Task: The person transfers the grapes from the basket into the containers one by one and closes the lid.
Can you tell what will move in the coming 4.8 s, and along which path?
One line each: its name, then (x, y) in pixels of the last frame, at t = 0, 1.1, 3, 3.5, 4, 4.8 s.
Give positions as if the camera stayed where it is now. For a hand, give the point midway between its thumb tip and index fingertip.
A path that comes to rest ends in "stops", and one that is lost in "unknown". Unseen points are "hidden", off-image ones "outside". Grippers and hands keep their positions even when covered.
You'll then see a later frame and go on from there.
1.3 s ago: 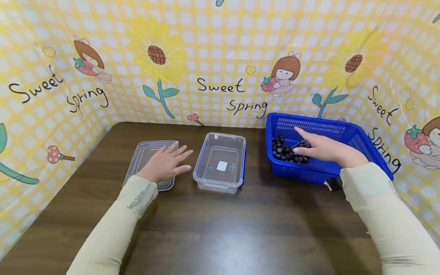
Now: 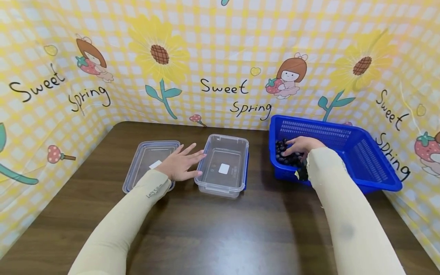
bunch of dark grapes: (283, 153) (282, 151) (281, 151) (285, 152) (286, 147) (287, 137)

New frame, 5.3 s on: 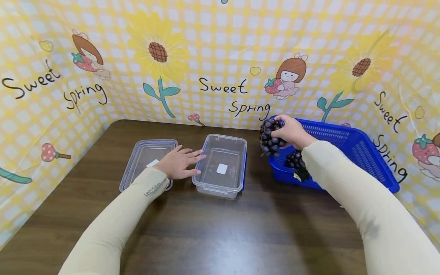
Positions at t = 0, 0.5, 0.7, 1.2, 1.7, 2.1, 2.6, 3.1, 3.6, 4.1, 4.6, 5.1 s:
bunch of dark grapes: (271, 136) (249, 135) (237, 141) (225, 143) (213, 151) (214, 158) (209, 166) (211, 167) stops
right hand: (264, 127) (242, 130) (231, 134) (219, 136) (208, 144) (208, 152) (205, 161) (206, 164) (206, 164) (209, 158) (233, 143) (276, 138)

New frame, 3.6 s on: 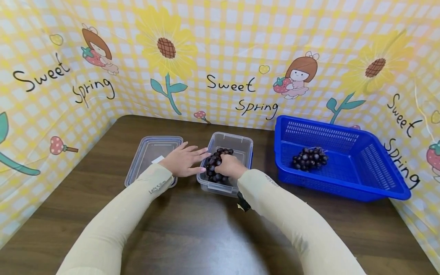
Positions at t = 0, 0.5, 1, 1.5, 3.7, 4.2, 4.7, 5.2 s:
bunch of dark grapes: (310, 159) (310, 159) (310, 159) (310, 159) (302, 162) (301, 162) (299, 163) (306, 158)
right hand: (211, 162) (215, 156) (239, 142) (283, 139) (299, 152) (297, 151) (293, 157) (295, 150)

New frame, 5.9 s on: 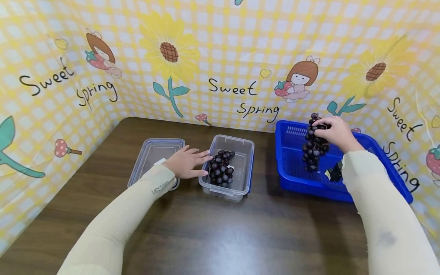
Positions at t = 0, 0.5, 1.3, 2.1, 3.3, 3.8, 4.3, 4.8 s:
bunch of dark grapes: (315, 143) (311, 134) (272, 130) (241, 151) (235, 169) (236, 168) (239, 172) (239, 172)
right hand: (304, 128) (302, 121) (263, 118) (231, 140) (221, 154) (225, 149) (231, 162) (215, 161)

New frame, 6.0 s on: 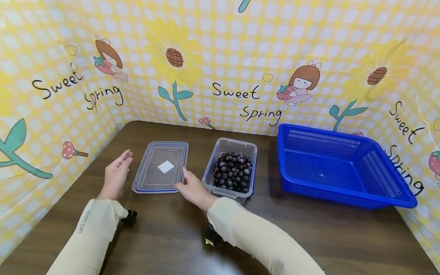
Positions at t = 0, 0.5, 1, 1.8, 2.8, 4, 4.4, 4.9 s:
clear lid with blue rim: (163, 167) (163, 167) (164, 171) (167, 159) (233, 155) (236, 149) (242, 146) (253, 124)
left hand: (125, 154) (126, 175) unknown
right hand: (173, 173) (176, 182) (177, 182) (185, 176) (248, 173) (257, 146) (259, 143) (266, 131)

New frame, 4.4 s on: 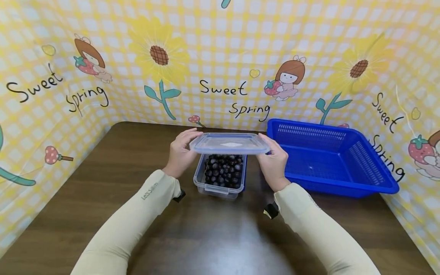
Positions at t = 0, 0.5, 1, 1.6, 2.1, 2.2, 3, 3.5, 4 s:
clear lid with blue rim: (230, 143) (240, 120) (238, 121) (231, 139) (226, 144) (227, 145) (225, 155) (224, 158) (223, 159)
left hand: (195, 137) (202, 128) (202, 127) (200, 140) (198, 146) (198, 146) (198, 157) stops
right hand: (247, 139) (254, 127) (252, 126) (241, 139) (235, 150) (235, 151) (234, 160) (232, 163) (232, 163)

